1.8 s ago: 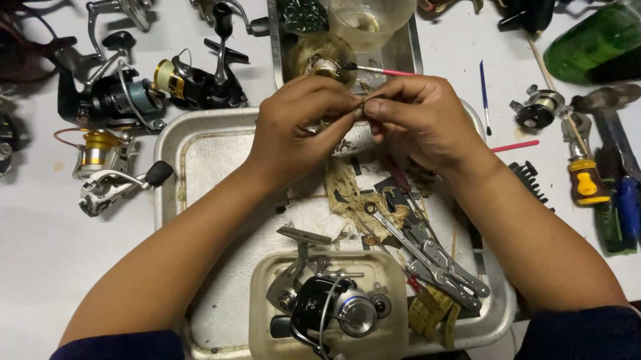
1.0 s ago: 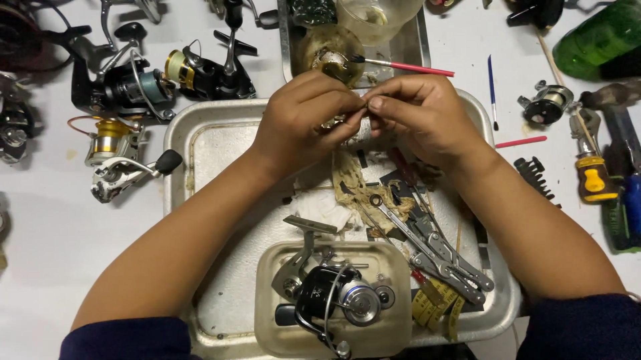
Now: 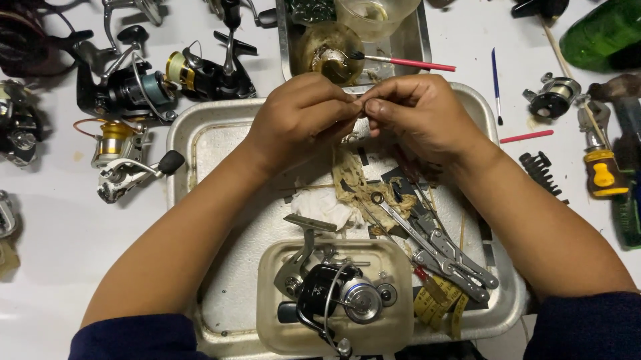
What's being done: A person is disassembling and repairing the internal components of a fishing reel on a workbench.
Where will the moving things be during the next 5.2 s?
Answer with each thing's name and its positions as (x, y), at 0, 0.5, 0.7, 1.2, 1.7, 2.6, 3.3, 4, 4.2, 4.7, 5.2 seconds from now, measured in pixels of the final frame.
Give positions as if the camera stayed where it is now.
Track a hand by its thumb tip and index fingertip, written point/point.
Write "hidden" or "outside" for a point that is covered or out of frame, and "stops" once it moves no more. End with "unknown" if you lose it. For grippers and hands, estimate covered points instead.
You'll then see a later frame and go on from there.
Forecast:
left hand: (363, 115)/(353, 113) (361, 117)/(354, 116) (361, 116)/(354, 116) (361, 111)/(357, 112) (360, 105)/(360, 99) (359, 100)/(356, 104) (360, 103)/(348, 107) (364, 108)/(351, 111) (361, 107)/(350, 110) (363, 108)/(349, 108) (357, 103)/(347, 108)

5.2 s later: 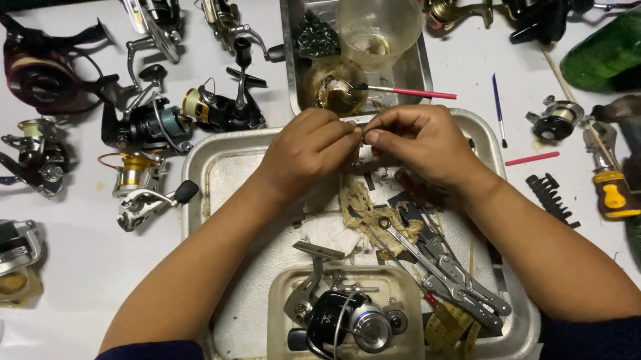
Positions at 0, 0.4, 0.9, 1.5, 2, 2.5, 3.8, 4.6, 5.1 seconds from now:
small metal reel part: (362, 131) (363, 130) (361, 128) (362, 130) (369, 123) (370, 119) (378, 137) (384, 133) (378, 136)
left hand: (362, 136)/(352, 139) (366, 138)/(354, 137) (360, 140)/(349, 137) (361, 139)/(353, 138) (363, 130)/(360, 125) (356, 127)/(361, 114) (371, 137)/(377, 131) (372, 140)/(381, 132) (368, 137)/(375, 130)
right hand: (366, 141)/(364, 137) (361, 142)/(360, 137) (365, 139)/(364, 134) (361, 145)/(360, 140) (374, 127)/(373, 123) (383, 119)/(379, 119) (385, 137)/(381, 129) (389, 137)/(390, 134) (384, 143)/(389, 141)

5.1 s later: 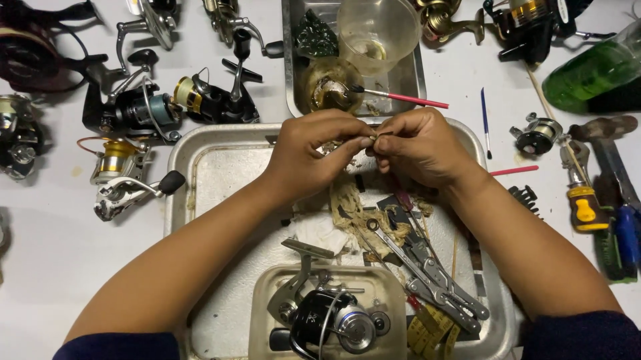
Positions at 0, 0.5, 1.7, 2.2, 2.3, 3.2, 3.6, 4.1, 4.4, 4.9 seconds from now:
small metal reel part: (373, 139) (376, 136) (376, 140) (375, 145) (375, 143) (376, 133) (370, 123) (361, 126) (363, 132) (357, 135)
left hand: (364, 139)/(371, 132) (367, 140)/(376, 134) (367, 142)/(374, 135) (369, 146)/(378, 140) (365, 142)/(378, 139) (369, 135)/(374, 128) (364, 124)/(369, 118) (362, 132)/(365, 134) (358, 136)/(363, 136) (354, 141)/(358, 144)
right hand: (377, 147)/(382, 145) (378, 141)/(381, 139) (380, 151)/(385, 147) (376, 152)/(380, 150) (376, 147)/(379, 146) (378, 139)/(381, 141) (380, 122)/(378, 120) (363, 132)/(364, 119) (361, 138)/(360, 127) (358, 138)/(357, 137)

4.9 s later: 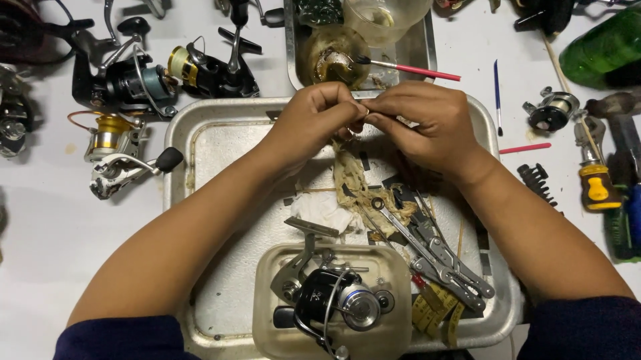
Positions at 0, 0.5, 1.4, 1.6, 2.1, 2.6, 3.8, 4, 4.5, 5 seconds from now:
small metal reel part: (363, 109) (364, 110) (363, 117) (366, 119) (370, 96) (376, 96) (369, 98) (370, 101) (369, 98) (362, 89)
left hand: (359, 115)/(363, 118) (358, 112)/(363, 117) (365, 112)/(343, 124) (367, 119)/(353, 129) (362, 97)/(359, 103) (372, 109)/(370, 96) (367, 105)/(368, 92) (368, 107)/(369, 97) (366, 102)/(365, 99) (357, 94)/(360, 87)
right hand: (364, 111)/(363, 110) (367, 111)/(363, 110) (360, 118)/(368, 115) (359, 129)/(370, 119) (379, 97)/(382, 89) (381, 95)/(377, 96) (371, 108)/(369, 102) (371, 109)/(371, 102) (368, 104)/(372, 99) (379, 104)/(394, 57)

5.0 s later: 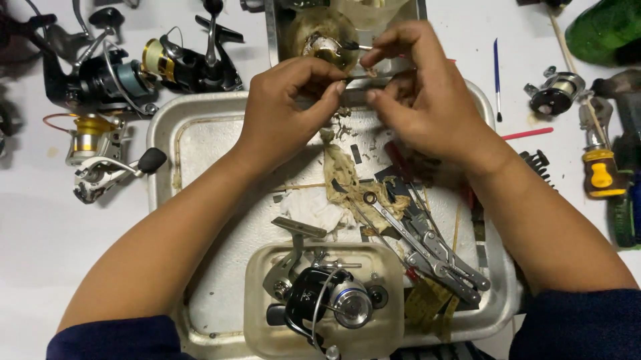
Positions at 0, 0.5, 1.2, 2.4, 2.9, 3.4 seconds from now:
left hand: (341, 86)/(344, 79) (343, 90)/(347, 83) (348, 97)/(348, 92) (345, 82)/(343, 76) (358, 100)/(357, 81) (350, 91)/(354, 78)
right hand: (365, 96)/(379, 45) (432, 315)/(406, 316) unknown

